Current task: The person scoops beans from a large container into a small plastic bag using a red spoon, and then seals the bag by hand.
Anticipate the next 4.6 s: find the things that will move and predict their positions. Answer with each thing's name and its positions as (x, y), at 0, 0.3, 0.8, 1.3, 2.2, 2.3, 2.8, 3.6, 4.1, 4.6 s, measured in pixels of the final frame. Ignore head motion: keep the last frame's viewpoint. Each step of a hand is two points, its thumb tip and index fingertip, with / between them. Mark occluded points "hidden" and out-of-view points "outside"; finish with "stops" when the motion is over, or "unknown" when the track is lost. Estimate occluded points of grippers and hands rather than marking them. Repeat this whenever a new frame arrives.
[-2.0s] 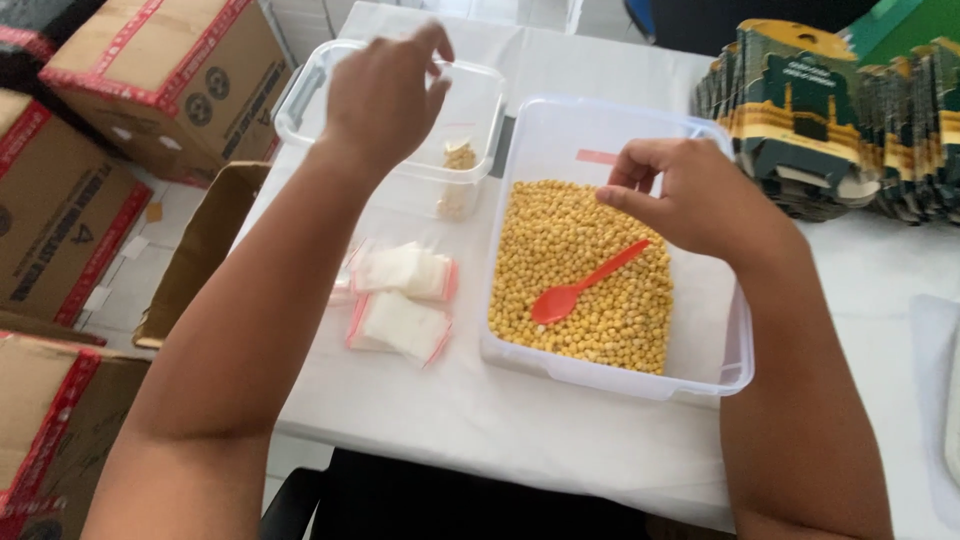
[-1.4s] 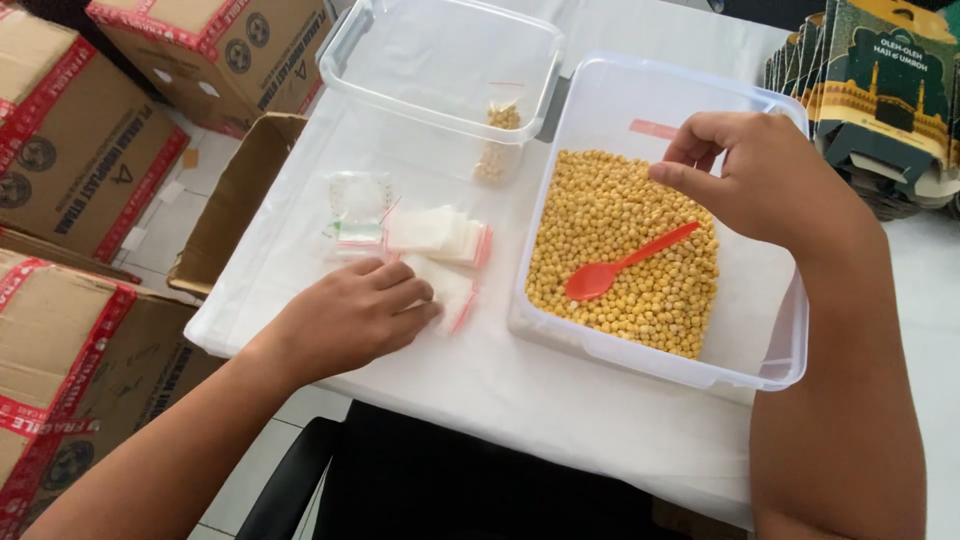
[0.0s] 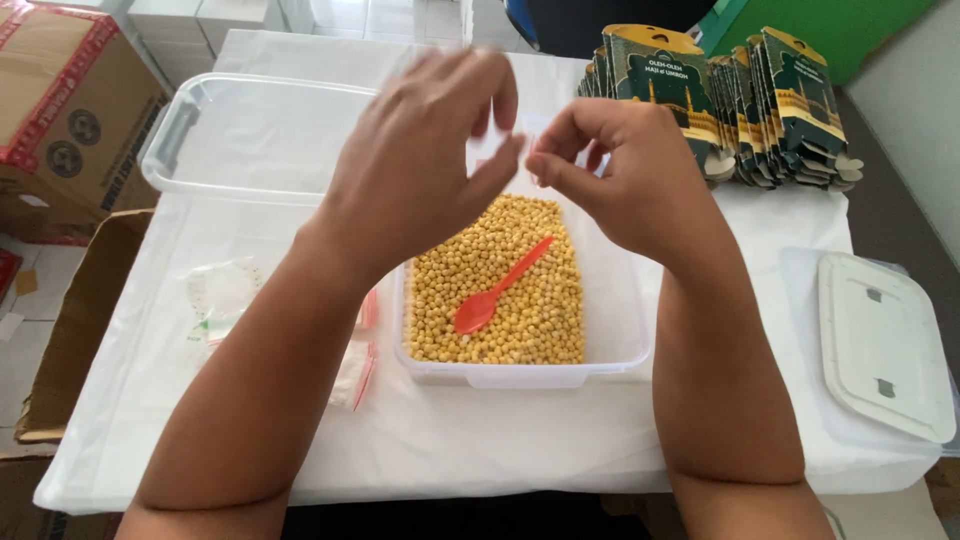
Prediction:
red plastic spoon: (499, 289) (499, 289) (499, 289) (499, 289) (499, 289) (499, 289) (499, 289) (499, 289) (502, 306) (502, 224)
small clear zip bag: (518, 150) (526, 165) (524, 155) (525, 155) (529, 160) (537, 162) (551, 167) (515, 164) (504, 160) (496, 150)
left hand: (513, 135)/(497, 131) (539, 147)/(495, 177) (513, 149)/(492, 161) (503, 165)/(487, 167) (546, 171)/(552, 125) (549, 170)/(560, 128) (567, 198)/(574, 127) (545, 203)/(536, 143) (536, 186)/(509, 149) (530, 168)/(500, 132)
right hand: (525, 160)/(537, 173) (512, 175)/(520, 186) (525, 158)/(544, 171) (536, 161)/(550, 175) (533, 139)/(553, 157) (547, 147)/(560, 157) (537, 143)/(579, 162) (576, 200)/(571, 213) (515, 276)/(529, 286) (526, 222)/(521, 227)

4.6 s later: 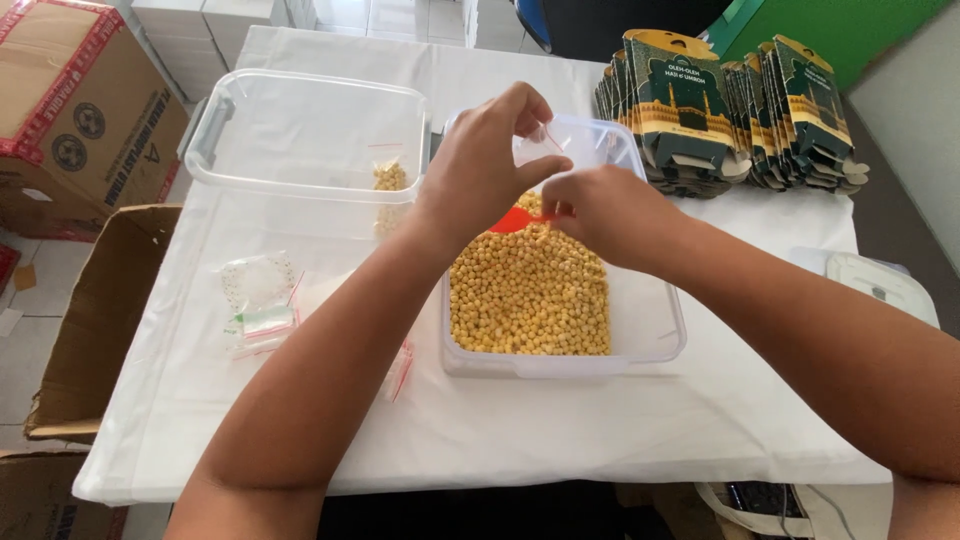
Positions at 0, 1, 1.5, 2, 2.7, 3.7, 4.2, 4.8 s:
red plastic spoon: (534, 220) (627, 198) (658, 155) (658, 156) (536, 284) (671, 159) (664, 159) (657, 155)
small clear zip bag: (537, 147) (541, 159) (559, 172) (557, 179) (546, 144) (565, 177) stops
left hand: (570, 166)/(542, 130) (565, 192)/(550, 145) (586, 215)/(571, 163) (583, 215)/(570, 167) (584, 148)/(553, 123) (590, 212)/(571, 156) stops
right hand: (557, 218)/(552, 223) (649, 207)/(643, 206) (678, 157)/(683, 169) (670, 160)/(692, 171) (541, 268)/(561, 285) (702, 155)/(687, 163) (692, 155)/(689, 166) (681, 152)/(687, 162)

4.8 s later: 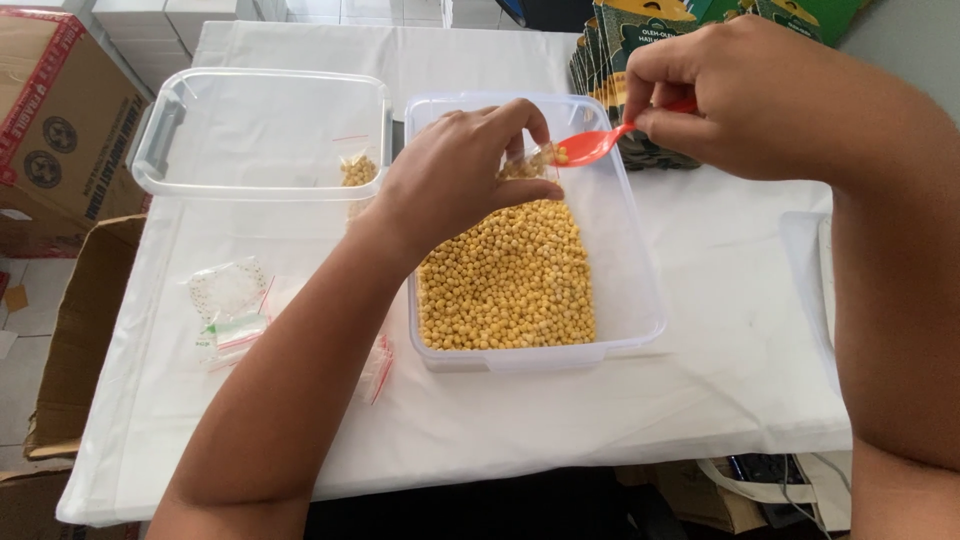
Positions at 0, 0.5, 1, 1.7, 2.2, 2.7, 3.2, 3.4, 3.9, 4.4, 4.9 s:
red plastic spoon: (618, 132) (625, 113) (527, 267) (609, 166) (631, 113) (615, 107) (527, 271) (523, 280) stops
small clear zip bag: (525, 165) (523, 158) (509, 134) (507, 134) (520, 146) (524, 153) (509, 144) (499, 131) (507, 131) (511, 132) (522, 141)
left hand: (561, 200)/(533, 145) (559, 188)/(530, 141) (540, 122)/(510, 101) (553, 154)/(516, 113) (560, 179)/(525, 124) (560, 187)/(528, 131) (553, 134)/(504, 110) (556, 147)/(500, 110) (516, 86)/(502, 89) (508, 90)/(501, 96) (522, 100)/(509, 106)
right hand: (647, 126)/(654, 136) (659, 116)/(674, 110) (543, 249)/(547, 268) (637, 165)/(630, 169) (664, 110)/(671, 115) (648, 98)/(656, 109) (533, 257)/(550, 274) (544, 194)/(538, 202) (533, 92)/(543, 101) (534, 92)/(542, 101) (524, 100)/(538, 112)

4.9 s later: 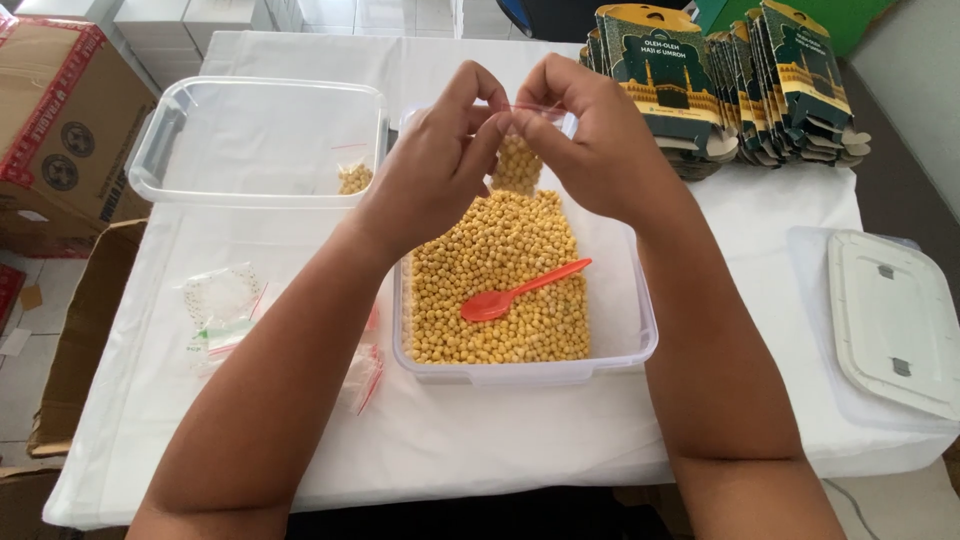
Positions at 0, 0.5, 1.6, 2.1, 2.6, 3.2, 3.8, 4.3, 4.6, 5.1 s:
small clear zip bag: (519, 153) (501, 142) (339, 202) stops
small clear zip bag: hidden hidden hidden hidden (326, 373) (478, 156) (498, 135) (496, 157) (492, 144) (503, 137)
left hand: (509, 113)/(498, 119) (479, 95)/(477, 104) (338, 170)/(302, 97) (326, 422)/(340, 371) (321, 402)/(304, 409) (456, 143)/(472, 151) (487, 134)/(453, 136) (505, 132)/(450, 173) (489, 125)/(461, 151) (498, 117)/(452, 155)
right hand: (514, 113)/(530, 125) (539, 108)/(542, 121) (480, 168)/(509, 184) (487, 171)/(509, 183) (488, 175)/(506, 177) (499, 193)/(492, 160) (494, 145)/(521, 160) (480, 170)/(493, 173) (486, 146)/(496, 155) (484, 148)/(502, 152)

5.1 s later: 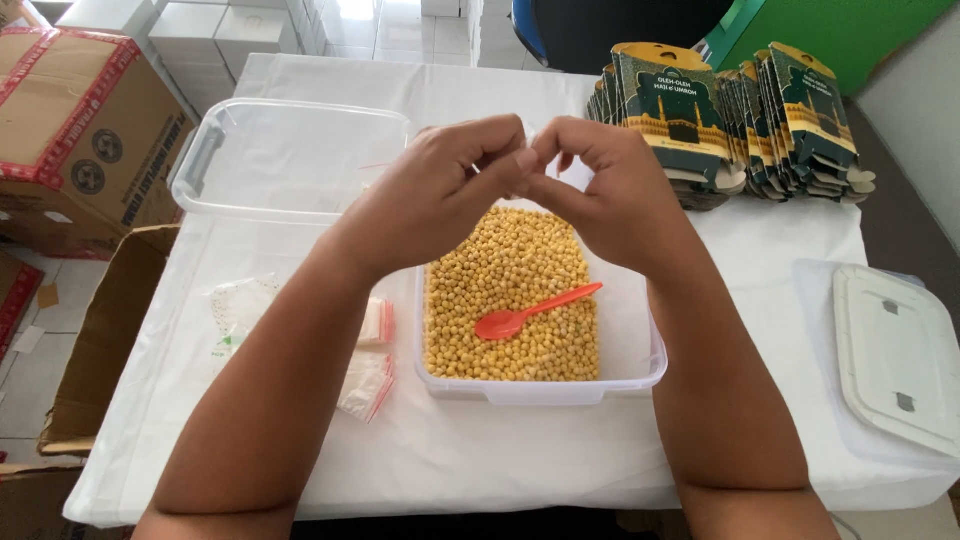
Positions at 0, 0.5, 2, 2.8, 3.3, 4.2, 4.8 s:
red plastic spoon: (533, 310) (533, 310) (533, 310) (533, 310) (530, 313) (505, 262) (526, 274)
small clear zip bag: (530, 168) (523, 160) (529, 188) (532, 171) (528, 161) (518, 157) (520, 155)
left hand: (528, 151)/(483, 183) (520, 148)/(499, 162) (566, 197)/(555, 163) (555, 193)/(551, 138) (544, 176)/(541, 143) (534, 177)/(529, 138) (533, 173)/(526, 140)
right hand: (510, 176)/(526, 180) (525, 156)/(533, 173) (523, 161)/(568, 179) (564, 156)/(573, 158) (550, 316)/(559, 321) (525, 255)/(519, 273) (536, 272)/(547, 283)

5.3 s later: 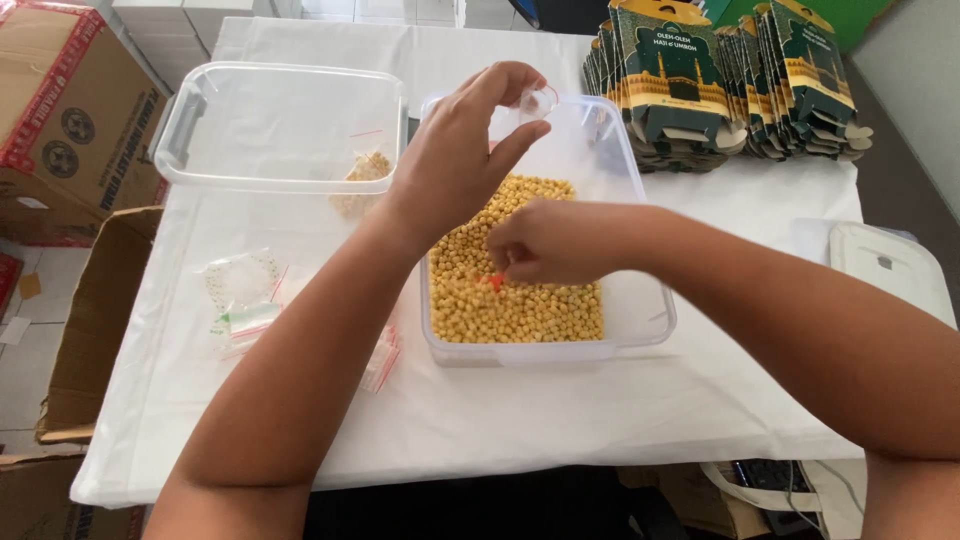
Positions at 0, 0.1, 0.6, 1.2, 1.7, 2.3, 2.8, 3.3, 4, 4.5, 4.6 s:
red plastic spoon: (498, 279) (507, 261) (630, 174) (644, 136) (639, 139) (668, 120) (514, 270) (595, 199) (648, 122) (646, 119) (638, 117)
small clear zip bag: (526, 108) (528, 108) (533, 131) (541, 169) (538, 173) (534, 135) (525, 99) (540, 124) (549, 153) stops
left hand: (539, 124)/(533, 94) (541, 124)/(532, 92) (556, 149)/(545, 116) (563, 193)/(563, 149) (559, 195)/(562, 161) (550, 137)/(545, 125) (537, 94)/(531, 67) (561, 140)/(551, 102) (573, 173)/(564, 133) stops
right hand: (511, 272)/(515, 281) (528, 252)/(546, 261) (649, 175)/(653, 181) (661, 133)/(678, 146) (654, 141)/(679, 148) (695, 112)/(722, 117) (529, 263)/(546, 269) (612, 192)/(622, 211) (673, 121)/(690, 133) (660, 119)/(694, 131) (653, 118)/(684, 129)

